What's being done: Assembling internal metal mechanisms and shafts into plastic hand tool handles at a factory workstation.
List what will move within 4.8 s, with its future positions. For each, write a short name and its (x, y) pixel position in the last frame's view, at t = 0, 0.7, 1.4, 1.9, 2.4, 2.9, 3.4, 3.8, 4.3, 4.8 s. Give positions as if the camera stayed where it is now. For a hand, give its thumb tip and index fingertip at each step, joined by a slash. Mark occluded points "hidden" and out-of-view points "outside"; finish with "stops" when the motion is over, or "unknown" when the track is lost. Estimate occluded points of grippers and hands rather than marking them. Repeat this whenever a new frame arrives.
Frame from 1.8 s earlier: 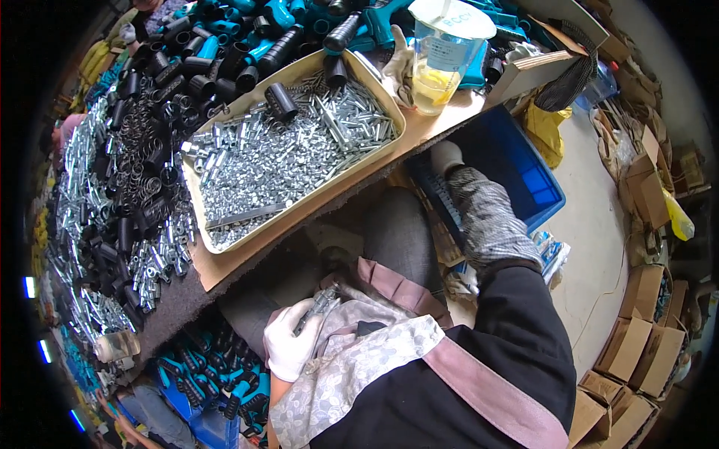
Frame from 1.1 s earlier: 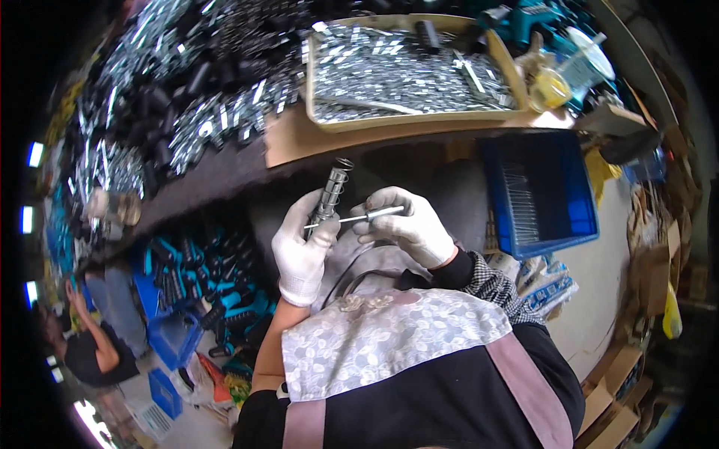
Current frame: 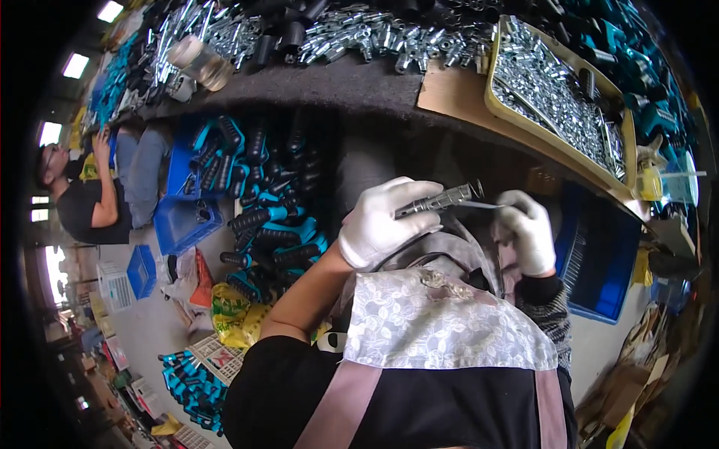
metal tube mechanism with coil spring: (438, 201) (430, 214) (439, 217) (423, 184) (418, 165) (428, 158) (434, 174) (433, 213) (422, 233) hidden
teal slotted plastic sleeve: hidden hidden hidden hidden hidden outside (542, 121) (506, 211) (456, 237) (456, 234)
left hand: (433, 221)/(435, 192) (422, 223)/(427, 200) (436, 227)/(441, 207) (413, 200)/(417, 179) (402, 176)/(408, 169) (413, 170)/(418, 158) (425, 191)/(427, 167) (430, 226)/(437, 202) (442, 254)/(455, 220) (466, 251)/(479, 219)
right hand: (503, 212)/(496, 208) (502, 215)/(498, 209) (475, 216)/(483, 201) (607, 76)/(603, 72) (569, 0)/outside outside/(568, 1) (574, 142)/(564, 127) (530, 224)/(520, 208) (471, 244)/(463, 229) (473, 235)/(465, 205)

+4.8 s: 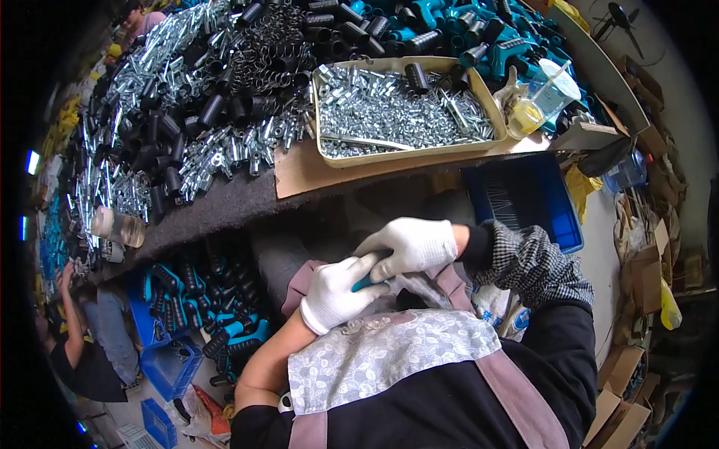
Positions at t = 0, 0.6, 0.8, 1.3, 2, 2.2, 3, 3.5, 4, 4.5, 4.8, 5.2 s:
teal slotted plastic sleeve: (364, 281) (377, 264) (382, 263) (353, 269) (359, 275) (356, 274) (357, 251) (351, 247) (350, 259) (345, 259) (345, 256) (360, 238)
small metal catch: hidden (417, 105) (416, 104) (360, 261) hidden hidden hidden hidden hidden hidden hidden hidden
small metal pin: hidden hidden hidden hidden hidden hidden hidden (367, 116) (348, 242) hidden hidden hidden
left hand: (382, 288)/(376, 258) (376, 284)/(370, 252) (382, 283)/(376, 251) (364, 281)/(355, 252) (369, 287)/(361, 259) (364, 287)/(359, 255) (355, 273)/(347, 242) (348, 269)/(338, 238) (347, 276)/(338, 219) (352, 272)/(337, 219) (356, 271)/(339, 228) (352, 266)/(346, 235)
right hand: (375, 274)/(361, 252) (423, 106)/(419, 103) (420, 105)/(420, 103) (374, 257)/(369, 251) (375, 278)/(377, 263) (367, 278)/(373, 259) (376, 111)/(379, 106) (371, 126)/(370, 124) (357, 245)/(352, 238) (370, 263)/(354, 243) (365, 253)/(353, 238) (370, 111)/(375, 107)

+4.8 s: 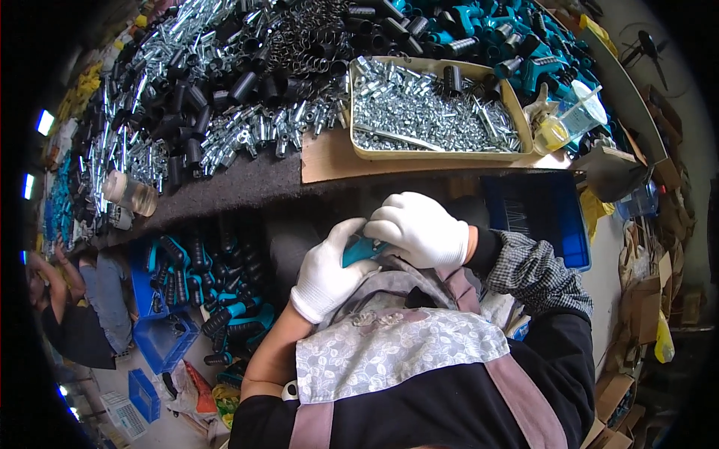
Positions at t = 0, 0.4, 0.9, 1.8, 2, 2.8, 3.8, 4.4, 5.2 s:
metal tube mechanism with coil spring: hidden hidden (342, 272) (354, 278) (340, 277) (352, 293) hidden hidden hidden
teal slotted plastic sleeve: (364, 249) (382, 233) (356, 206) (364, 213) (344, 211) (382, 234) (380, 219) (380, 223) (375, 215)
black ribbed plastic sleeve: (453, 80) (453, 80) (453, 80) (453, 80) (445, 93) (403, 163) (367, 235) (368, 239) (361, 229)
thin coil spring: hidden hidden hidden hidden hidden hidden hidden (460, 71) (392, 201)
left hand: (373, 265)/(361, 220) (370, 259)/(369, 228) (351, 233)/(352, 207) (350, 238)/(360, 211) (328, 232)/(346, 208) (366, 249)/(371, 224) (382, 255)/(370, 220) (382, 257)/(367, 223) (376, 251)/(358, 212)
right hand: (384, 248)/(375, 232) (403, 108)/(409, 105) (398, 174)/(394, 170) (364, 224)/(360, 202) (426, 87)/(429, 82) (393, 174)/(391, 137) (424, 110)/(417, 102) (458, 76)/(457, 73) (479, 53)/(496, 44)

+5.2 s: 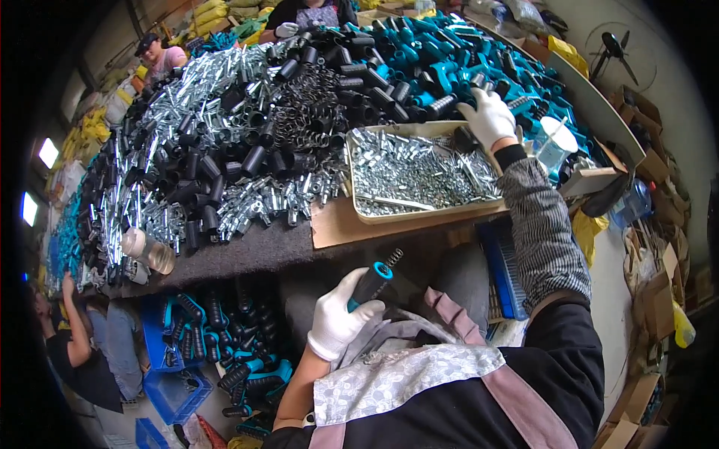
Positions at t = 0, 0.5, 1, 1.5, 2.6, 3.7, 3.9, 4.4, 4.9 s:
teal slotted plastic sleeve: (381, 272) (382, 275) (334, 270) (330, 322) (331, 330) hidden hidden hidden hidden
black ribbed plastic sleeve: (370, 285) (371, 289) (329, 287) (350, 309) (349, 326) (340, 310) (329, 307) (372, 331) (370, 320)
thin coil spring: (394, 258) (395, 260) (341, 252) hidden hidden hidden hidden hidden hidden
teal pistol-grip handle: hidden (498, 108) (407, 245) (405, 283) (399, 319) (364, 289) (358, 272) (409, 309) (416, 307)
left hand: (385, 303)/(365, 270) (385, 305)/(368, 273) (351, 303)/(323, 274) (353, 333)/(345, 297) (345, 333)/(344, 307) (351, 320)/(341, 312) (345, 309)/(333, 301) (382, 338)/(376, 324) (349, 325)/(350, 314)
right hand: (457, 110)/(471, 97) (499, 109)/(500, 98) (416, 232)/(390, 220) (408, 303)/(385, 282) (400, 326)/(372, 306) (392, 301)/(372, 282) (408, 274)/(384, 264) (398, 287)/(378, 282) (405, 279)/(407, 282)

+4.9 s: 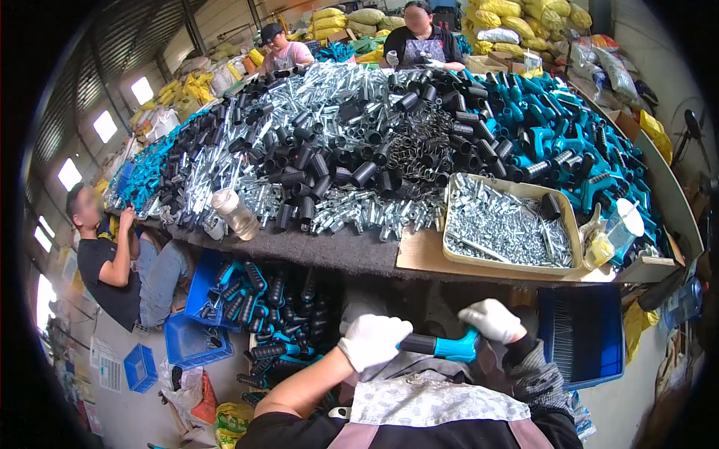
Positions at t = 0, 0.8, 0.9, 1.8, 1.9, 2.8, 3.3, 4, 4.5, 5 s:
metal tube mechanism with coil spring: hidden (409, 302) (410, 304) (417, 316) (418, 315) (416, 324) (421, 340) (424, 350) (420, 338) (420, 342)
teal slotted plastic sleeve: hidden (423, 324) (423, 326) (432, 331) (434, 329) (437, 334) (440, 345) (442, 351) (439, 342) (440, 343)
teal pistol-grip handle: (462, 346) (448, 366) (449, 368) (458, 374) (460, 371) (505, 343) (499, 343) stops
metal nozzle tip: hidden hidden hidden (366, 250) (367, 257) (389, 312) (397, 333) (396, 330) (394, 328) (402, 335)
left hand: (397, 343)/(402, 334) (384, 238)/(375, 215) (380, 238)/(374, 219) (368, 263)/(366, 248) (374, 265)/(372, 250) (403, 319)/(399, 310) (406, 334)/(403, 324) (402, 355)/(415, 343) (399, 338)/(402, 318) (402, 342)/(409, 333)
right hand: (462, 317)/(462, 321) (417, 338)/(413, 330) (417, 339)/(413, 331) (420, 343)/(417, 321) (421, 339)/(418, 318) (425, 341)/(429, 319) (429, 355)/(424, 339) (431, 358)/(422, 351) (427, 351)/(424, 337) (427, 354)/(423, 340)

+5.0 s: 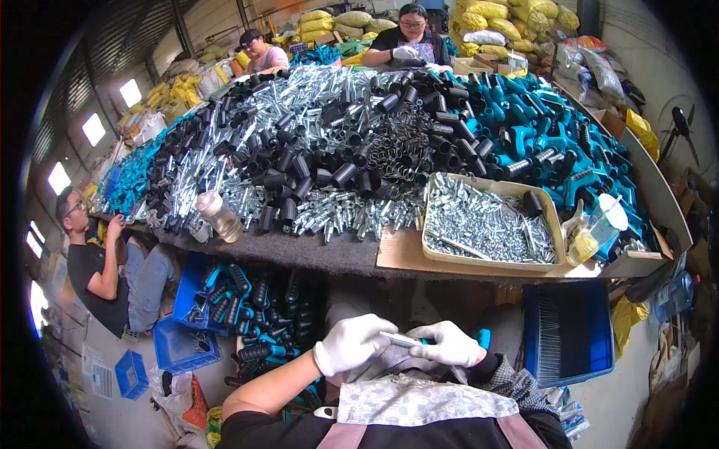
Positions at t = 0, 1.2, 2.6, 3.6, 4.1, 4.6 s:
teal pistol-grip handle: (483, 340) hidden hidden (419, 339) (410, 343) (418, 329)
left hand: (385, 341)/(392, 332) (416, 333)/(431, 333) (422, 343)/(434, 346) (415, 355)/(419, 328) (409, 355)/(408, 339) (422, 339)/(414, 322)
right hand: (412, 353)/(408, 340) (397, 358)/(397, 355) (402, 373)/(395, 373) (430, 312)/(431, 309) (407, 334)/(407, 332) (411, 329)/(409, 328)

